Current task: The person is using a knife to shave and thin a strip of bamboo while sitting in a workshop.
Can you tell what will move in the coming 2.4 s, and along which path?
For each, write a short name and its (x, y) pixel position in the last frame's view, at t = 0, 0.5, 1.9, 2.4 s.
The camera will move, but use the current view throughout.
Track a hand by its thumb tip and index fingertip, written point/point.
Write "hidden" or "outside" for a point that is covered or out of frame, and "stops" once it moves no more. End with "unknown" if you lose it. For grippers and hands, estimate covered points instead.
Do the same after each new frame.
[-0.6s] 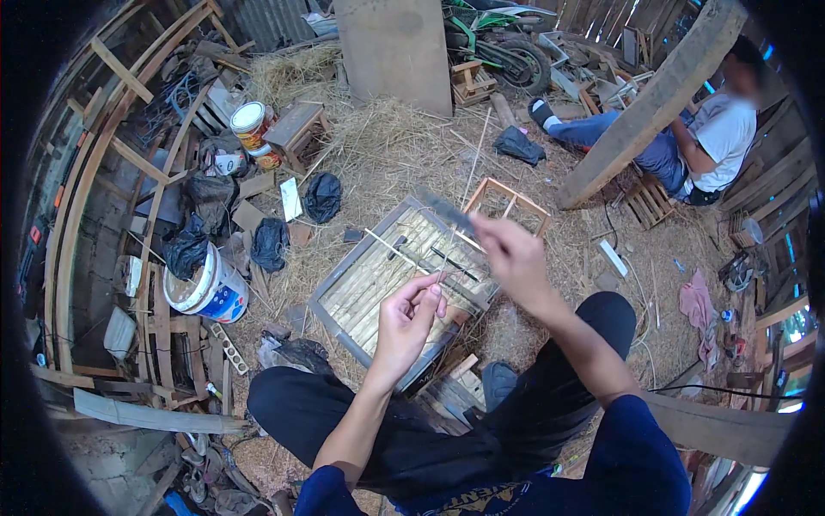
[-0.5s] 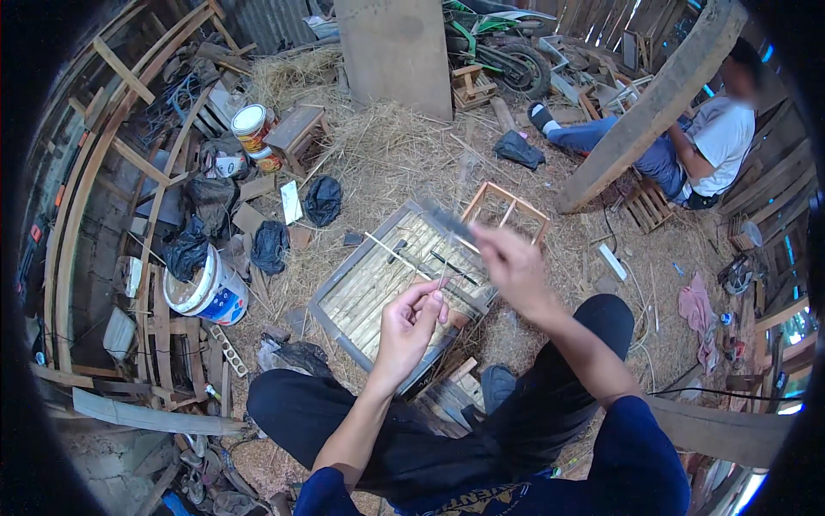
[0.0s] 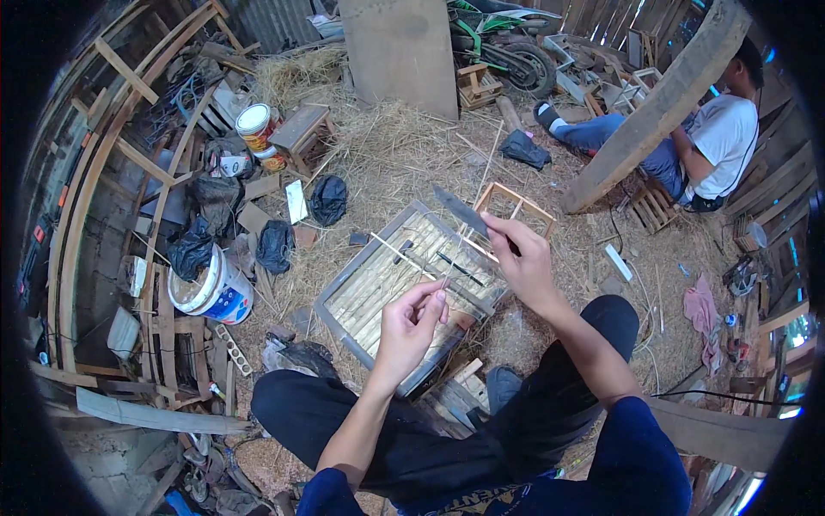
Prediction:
knife with gray blade: (473, 219) (451, 246) (459, 240) (438, 268)
right hand: (486, 240)/(476, 220) (476, 256)/(464, 239) (484, 248)/(474, 230) (471, 271)/(459, 254)

